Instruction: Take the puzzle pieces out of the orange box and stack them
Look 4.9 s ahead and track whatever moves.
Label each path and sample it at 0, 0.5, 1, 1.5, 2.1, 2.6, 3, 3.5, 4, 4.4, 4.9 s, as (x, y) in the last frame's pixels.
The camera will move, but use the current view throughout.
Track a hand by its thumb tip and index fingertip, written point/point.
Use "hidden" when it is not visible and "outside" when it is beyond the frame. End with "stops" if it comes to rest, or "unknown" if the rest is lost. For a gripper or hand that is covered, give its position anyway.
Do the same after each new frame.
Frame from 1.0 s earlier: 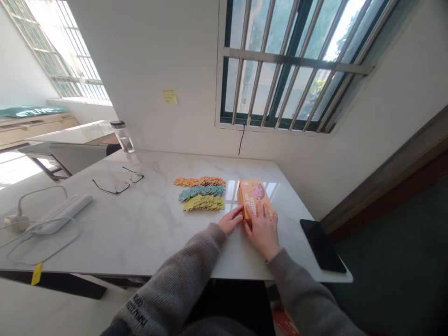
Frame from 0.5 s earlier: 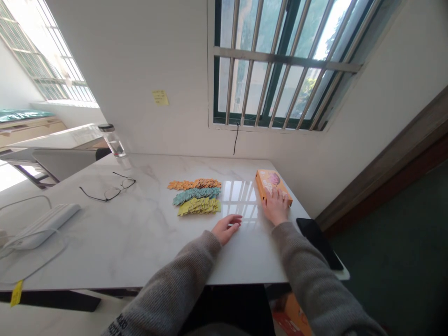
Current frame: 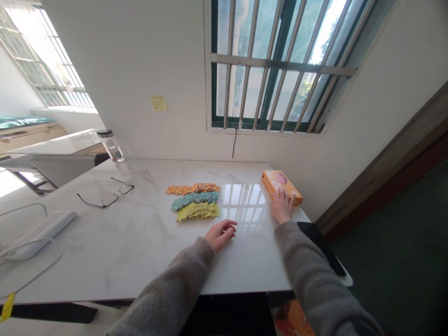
pile of green-backed puzzle pieces: (198, 212) (198, 212) (201, 212) (202, 212) (207, 214) (207, 212) (208, 213) (207, 214) (200, 217) (196, 219) (186, 223)
left hand: (236, 230)/(237, 226) (231, 227)/(233, 226) (189, 219)/(191, 212) (200, 227)/(194, 209) (211, 221)/(204, 206) (207, 223)/(202, 208) (206, 221)/(201, 207) (202, 216)/(197, 203) (190, 217)/(189, 209) (184, 219)/(186, 210) (182, 216)/(187, 208)
right hand: (275, 201)/(272, 195) (257, 205)/(253, 197) (225, 218)/(218, 210) (218, 216)/(211, 209) (222, 214)/(214, 213) (214, 219)/(214, 204) (215, 224)/(214, 205) (215, 227)/(214, 207) (213, 225)/(211, 214) (228, 214)/(222, 213) (194, 224)/(184, 222)

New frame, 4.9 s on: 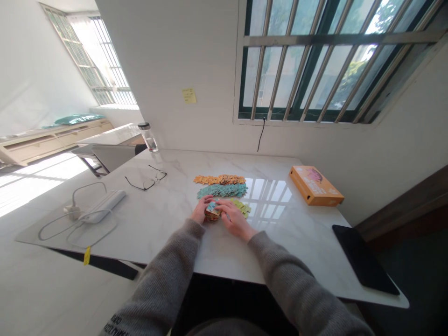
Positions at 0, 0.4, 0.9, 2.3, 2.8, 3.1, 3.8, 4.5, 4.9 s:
pile of green-backed puzzle pieces: (214, 211) (213, 209) (214, 210) (213, 211) (213, 211) (216, 210) (223, 208) (246, 203) (249, 204)
small bunch of green-backed puzzle pieces: (242, 207) (232, 207) (235, 211) (245, 221) (236, 197) (220, 198) hidden hidden hidden
left hand: (209, 204)/(214, 197) (215, 207)/(215, 197) (213, 207)/(213, 199) (237, 236)/(245, 231) (198, 205)/(196, 197) unknown
right hand: (222, 213)/(213, 210) (238, 202)/(238, 197) (233, 214)/(239, 207) (248, 217)/(243, 206) (239, 195)/(241, 187) (224, 199)/(221, 189) (230, 200)/(224, 199) unknown

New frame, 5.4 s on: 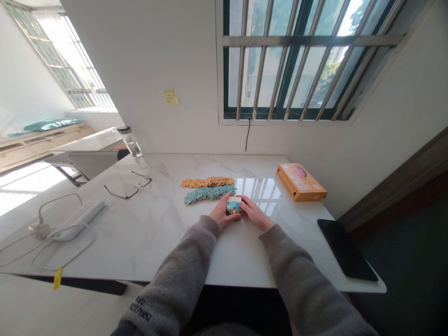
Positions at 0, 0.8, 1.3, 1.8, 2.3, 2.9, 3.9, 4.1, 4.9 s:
pile of green-backed puzzle pieces: (234, 206) (231, 215) stops
blue and cream puzzle piece: (234, 203) (234, 205) (232, 202) (230, 207) (230, 208) (200, 220) (194, 219) stops
green and blue striped puzzle piece: hidden hidden hidden hidden hidden (232, 205) (230, 205) (231, 206) (232, 220)
left hand: (239, 216)/(232, 192) (233, 212)/(231, 202) (231, 207)/(228, 196) (227, 204)/(227, 196) (232, 214)/(231, 200) (194, 227)/(199, 219) (223, 216)/(222, 201) (225, 215)/(223, 207) (226, 231)/(228, 223)
right hand: (240, 202)/(235, 197) (238, 212)/(236, 197) (235, 210)/(236, 197) (237, 209)/(234, 196) (239, 203)/(241, 206) (241, 205)/(238, 201) (234, 211)/(234, 199) (233, 212)/(233, 200) (236, 212)/(233, 206)

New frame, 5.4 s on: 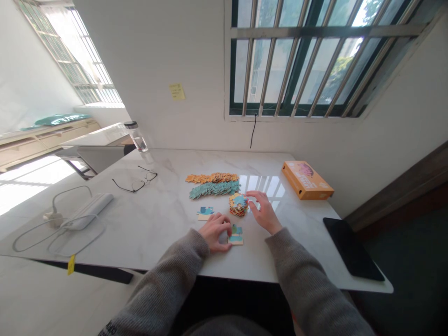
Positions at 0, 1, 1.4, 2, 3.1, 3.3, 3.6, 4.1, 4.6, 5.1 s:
light blue and yellow puzzle piece: (238, 201) (238, 200) (237, 199) (265, 204) (268, 207) stops
yellow and red patterned puzzle piece: hidden hidden hidden (240, 201) (238, 201) (237, 204) (238, 205) (261, 223) (259, 222) hidden
left hand: (230, 245)/(230, 237) (233, 208)/(232, 201) (230, 207)/(229, 201) (229, 206)/(233, 202) (230, 207)/(232, 196) (232, 210)/(235, 199) (233, 211)/(235, 200) (233, 210)/(237, 203) (234, 211)/(236, 203) (206, 202)/(209, 199)
right hand: (251, 201)/(246, 197) (246, 206)/(241, 202) (245, 206)/(243, 198) (269, 206)/(267, 199) (244, 206)/(242, 197) (243, 210)/(241, 199) (247, 213)/(244, 203) (269, 229)/(264, 224) (262, 218)/(257, 214) (241, 207)/(241, 199)

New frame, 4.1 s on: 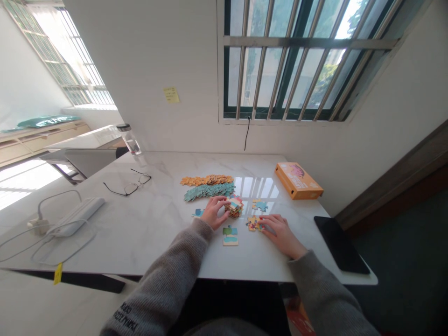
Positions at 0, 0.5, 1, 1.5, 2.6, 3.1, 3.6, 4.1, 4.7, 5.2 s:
green and blue striped puzzle piece: (230, 236) (230, 236) (230, 236) (230, 236) (230, 236) (230, 236) (230, 235) (229, 234) (207, 213) (206, 213)
pink and teal striped puzzle piece: (235, 203) (235, 203) (233, 203) (233, 203) (221, 210) (208, 211) (207, 213) (206, 211) hidden hidden
left hand: (228, 211)/(231, 204) (229, 212)/(231, 204) (201, 204)/(204, 201) (200, 222)/(201, 214) (201, 221)/(205, 207) (207, 221)/(210, 212) (204, 221)/(206, 215) (218, 238)/(221, 224) (203, 221)/(204, 213) (203, 221)/(202, 215)
right hand: (263, 229)/(258, 224) (256, 219)/(251, 215) (235, 208)/(235, 200) (235, 208)/(236, 201) (226, 220)/(222, 211) (230, 219)/(224, 212) (232, 239)/(231, 230) (232, 243)/(230, 230) (247, 221)/(242, 216) (263, 211)/(259, 208)

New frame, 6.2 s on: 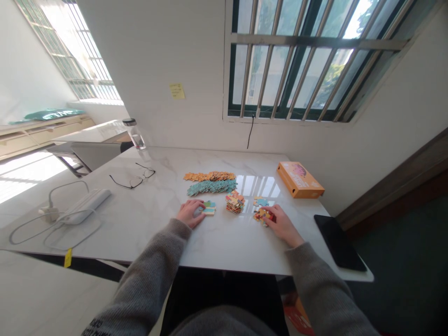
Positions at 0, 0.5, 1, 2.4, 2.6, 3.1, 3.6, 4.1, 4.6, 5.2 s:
yellow and red patterned puzzle piece: (262, 215) (261, 201) hidden (267, 203) (267, 203) hidden hidden hidden hidden hidden
orange patterned puzzle piece: (234, 198) (234, 198) (234, 198) (236, 199) (237, 197) (264, 201) (263, 202) (267, 203) hidden hidden
blue patterned puzzle piece: hidden hidden hidden hidden hidden (235, 198) (235, 198) (234, 198) (243, 196) (263, 202)
left hand: (204, 214)/(204, 209) (204, 214)/(204, 209) (204, 213)/(205, 208) (221, 209)/(224, 203) (227, 206)/(230, 195) (226, 210)/(230, 204) (222, 207)/(226, 202) (223, 207)/(226, 202) (225, 209)/(228, 195) (221, 206)/(224, 203)
right hand: (263, 216)/(261, 209) (267, 195)/(264, 192) (255, 205)/(252, 196) (238, 203)/(238, 200) (241, 203)/(241, 196) (267, 204)/(268, 192) (261, 202)/(257, 199) (240, 204)/(239, 199) (252, 203)/(250, 195) (268, 209)/(266, 199)

